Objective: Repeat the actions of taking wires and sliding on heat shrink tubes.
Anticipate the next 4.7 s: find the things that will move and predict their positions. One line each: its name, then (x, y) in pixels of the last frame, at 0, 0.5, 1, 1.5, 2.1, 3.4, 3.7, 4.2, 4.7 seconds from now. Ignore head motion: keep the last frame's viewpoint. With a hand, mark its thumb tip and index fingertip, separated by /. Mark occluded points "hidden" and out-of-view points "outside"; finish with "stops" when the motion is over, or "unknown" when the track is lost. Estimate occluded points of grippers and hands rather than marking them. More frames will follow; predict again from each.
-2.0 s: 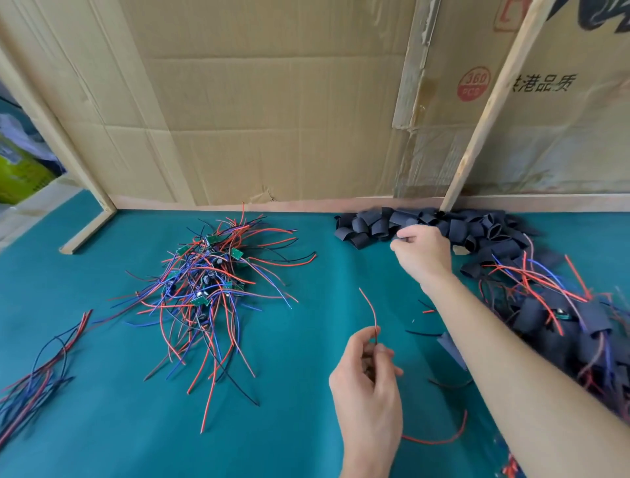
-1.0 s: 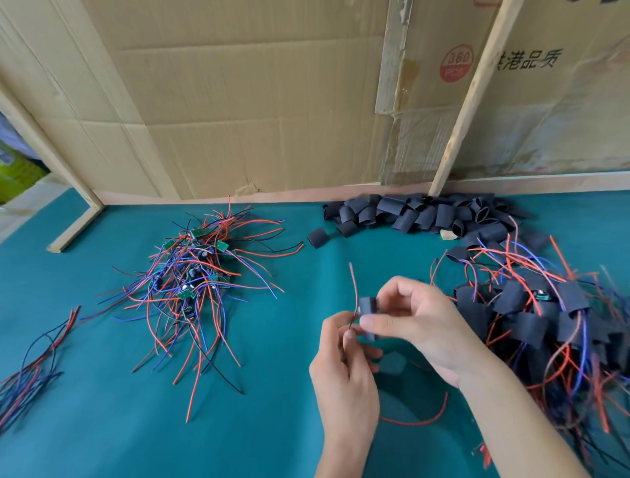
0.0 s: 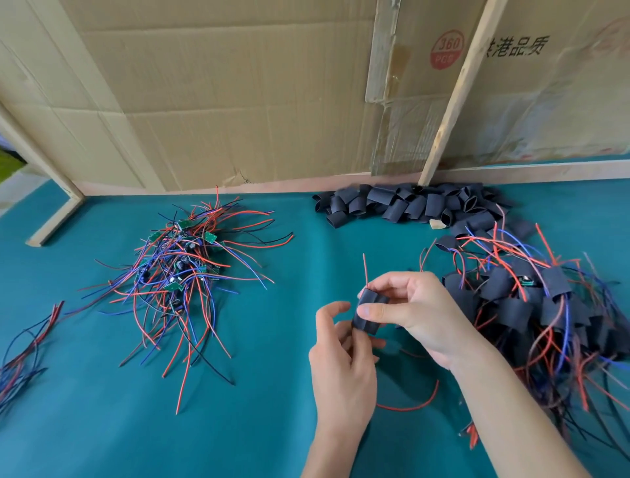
small circuit board with wires: (351, 336) (360, 319) (356, 316) (363, 315) hidden hidden hidden hidden hidden
black heat shrink tube: (369, 311) (400, 274) (370, 298) (366, 305) (546, 278) hidden hidden hidden hidden
small circuit board with wires: (210, 238) (210, 238) (210, 238) (210, 238) (210, 238) (210, 238) (210, 238) (212, 246) (309, 306)
left hand: (354, 331)/(355, 313) (367, 324)/(367, 315) (349, 329)/(356, 316) (359, 319)/(357, 317) (357, 334)/(364, 322) (330, 325)/(347, 326) (330, 330)/(345, 327) (337, 340)/(347, 330) (316, 310)/(341, 316)
right hand: (359, 315)/(363, 301) (397, 273)/(396, 260) (359, 291)/(366, 290) (351, 295)/(359, 300) outside (374, 302)/(376, 283) (348, 296)/(338, 285) (266, 279)/(277, 281) (387, 393)/(394, 398)

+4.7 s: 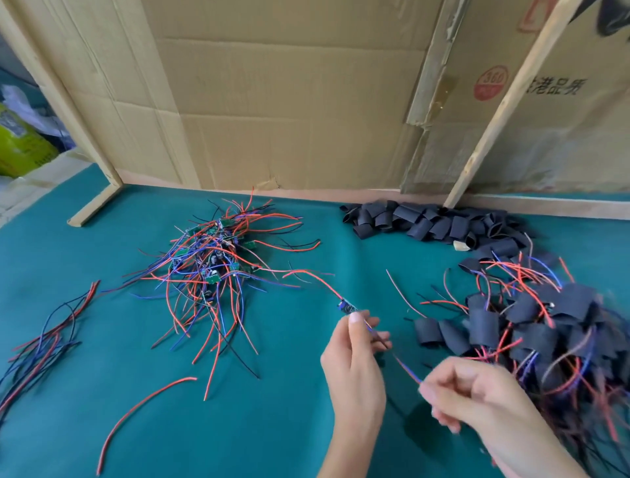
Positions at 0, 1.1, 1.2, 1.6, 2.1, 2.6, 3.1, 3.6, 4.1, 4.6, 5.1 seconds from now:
small circuit board with wires: (346, 307) (370, 335) (370, 333) (369, 335) (375, 341) (379, 342) (374, 342) (384, 351) (376, 348) (377, 341) (400, 324)
black heat shrink tube: (427, 330) (392, 321) (389, 319) (393, 319) (442, 289) (474, 276) (474, 276) (483, 275) (456, 292) (394, 323) (406, 314)
left hand: (352, 312)/(375, 320) (378, 325)/(390, 322) (377, 324)/(392, 322) (376, 324)/(394, 322) (384, 331)/(403, 327) (387, 339)/(412, 334) (383, 336)/(404, 333) (395, 340)/(418, 336) (385, 335)/(409, 334) (383, 331)/(381, 316) (394, 335)/(397, 333)
right hand: (422, 398)/(427, 404) (389, 326)/(393, 316) (389, 322)/(394, 312) (398, 333)/(403, 319) (453, 285)/(455, 276) (497, 266)/(494, 273) (494, 269)/(495, 274) (506, 269)/(511, 271) (465, 282)/(475, 277) (391, 313)/(397, 300) (407, 303)/(412, 295)

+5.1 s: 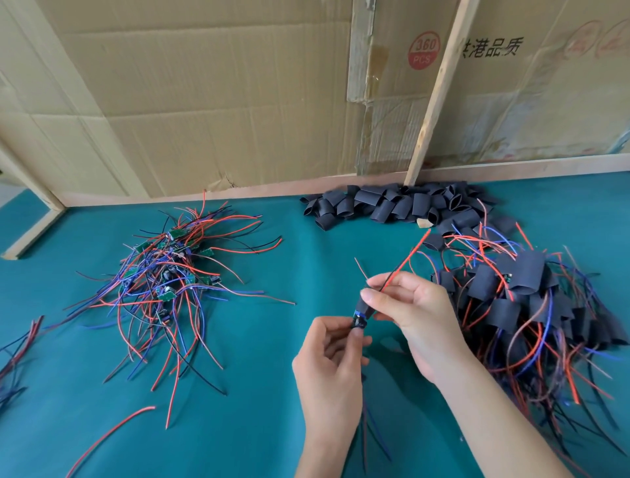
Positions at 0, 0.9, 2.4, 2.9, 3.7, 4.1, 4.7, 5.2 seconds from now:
small circuit board with wires: (359, 318) (390, 302) hidden hidden hidden hidden hidden hidden
black heat shrink tube: (366, 306) (390, 298) hidden hidden hidden hidden hidden hidden
small circuit board with wires: hidden hidden (308, 299) (311, 317) (323, 322) (320, 322) (338, 323) (348, 324)
black heat shrink tube: hidden hidden hidden hidden hidden (336, 252) (365, 295) (359, 306)
small circuit board with wires: hidden hidden (277, 326) (290, 326) stops
left hand: (354, 330)/(355, 329) (361, 327)/(367, 341) (293, 320)/(318, 315) (305, 310)/(337, 322) (335, 316)/(349, 333) (329, 320)/(342, 335) (337, 338)/(352, 350) (340, 327)/(350, 351)
right hand: (364, 295)/(368, 286) (381, 285)/(379, 289) (337, 315)/(332, 322) (342, 346)/(338, 351) (311, 236)/(319, 221) (341, 246)/(344, 258) (372, 300)/(373, 287) (365, 302)/(369, 290)

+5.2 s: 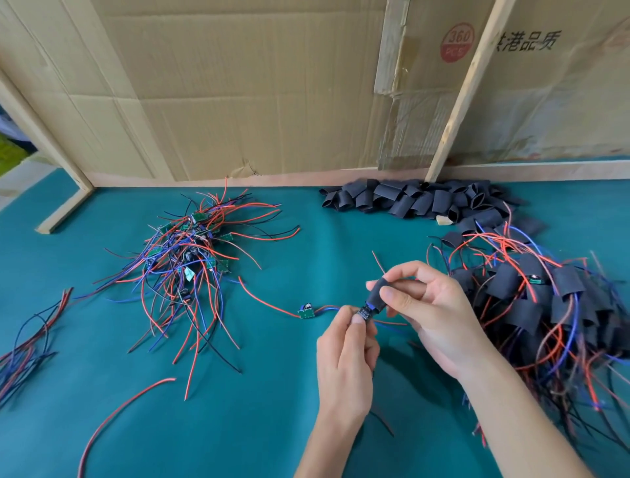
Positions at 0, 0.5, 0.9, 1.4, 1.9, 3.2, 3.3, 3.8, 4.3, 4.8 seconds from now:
small circuit board with wires: (306, 311) (306, 311) (306, 311) (308, 316) (332, 328) (344, 331) stops
black heat shrink tube: hidden hidden hidden hidden hidden (370, 203) (369, 204) (362, 310) (422, 243) (366, 277)
left hand: (358, 315)/(366, 339) (365, 311)/(373, 330) (348, 309)/(369, 324) (309, 315)/(318, 314) (339, 311)/(346, 307) (350, 307)/(364, 326) (346, 307)/(360, 320) (344, 310)/(359, 295) (350, 310)/(366, 299) (354, 308)/(367, 301)
right hand: (384, 290)/(389, 280) (373, 303)/(377, 290) (480, 273)/(468, 263) (342, 308)/(350, 312) (369, 383)/(367, 380) (359, 226)/(366, 208) (366, 218)/(369, 209) (376, 309)/(363, 302) (425, 246)/(430, 228) (360, 280)/(362, 263)

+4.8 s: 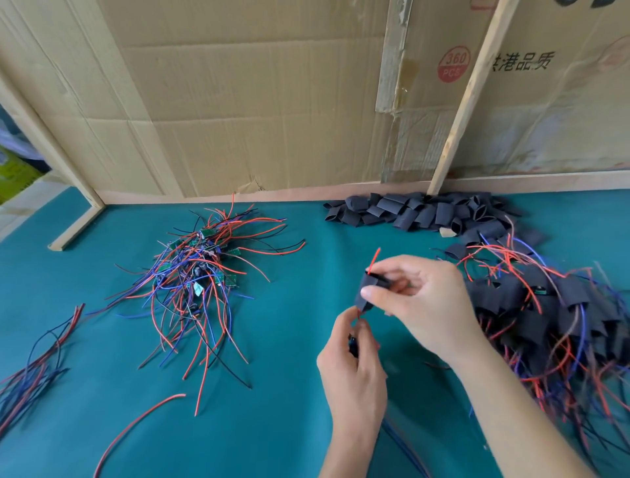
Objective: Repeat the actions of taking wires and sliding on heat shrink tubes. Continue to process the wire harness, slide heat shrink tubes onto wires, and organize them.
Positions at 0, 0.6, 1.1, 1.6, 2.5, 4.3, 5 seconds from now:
small circuit board with wires: (352, 345) (382, 326) (390, 325) (399, 328) (483, 284) hidden hidden
black heat shrink tube: (372, 291) (409, 287) (401, 305) (408, 310) (485, 282) hidden hidden
left hand: (361, 321)/(373, 314) (389, 337)/(383, 321) (384, 341)/(388, 333) (391, 339)/(389, 331) (379, 338)/(386, 332) unknown
right hand: (366, 293)/(368, 277) (410, 284)/(415, 274) (394, 291)/(401, 292) (396, 295)/(402, 295) (466, 248)/(472, 259) unknown

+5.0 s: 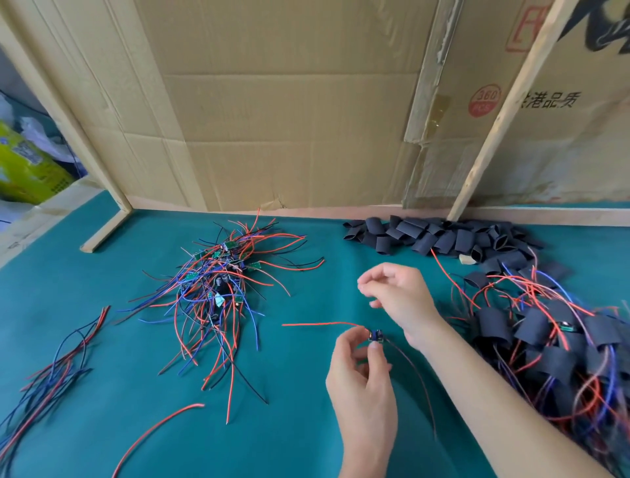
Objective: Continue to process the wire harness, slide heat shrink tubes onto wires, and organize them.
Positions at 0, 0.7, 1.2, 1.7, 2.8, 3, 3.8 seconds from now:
small circuit board with wires: (376, 337) (376, 336) (358, 348) (372, 354) (389, 367) (388, 366) (397, 351)
black heat shrink tube: hidden (377, 298) (364, 325) (389, 336) (391, 267) (391, 312) (407, 333)
left hand: (373, 345)/(375, 334) (375, 360)/(350, 320) (357, 339)/(372, 338) (368, 342)/(398, 353) (386, 343)/(403, 335) (387, 343)/(409, 361) (408, 355)/(416, 334)
right hand: (366, 290)/(362, 286) (374, 313)/(371, 302) (369, 360)/(366, 340) (387, 347)/(387, 320) (379, 281)/(393, 250) (382, 323)/(386, 303) (403, 340)/(405, 317)

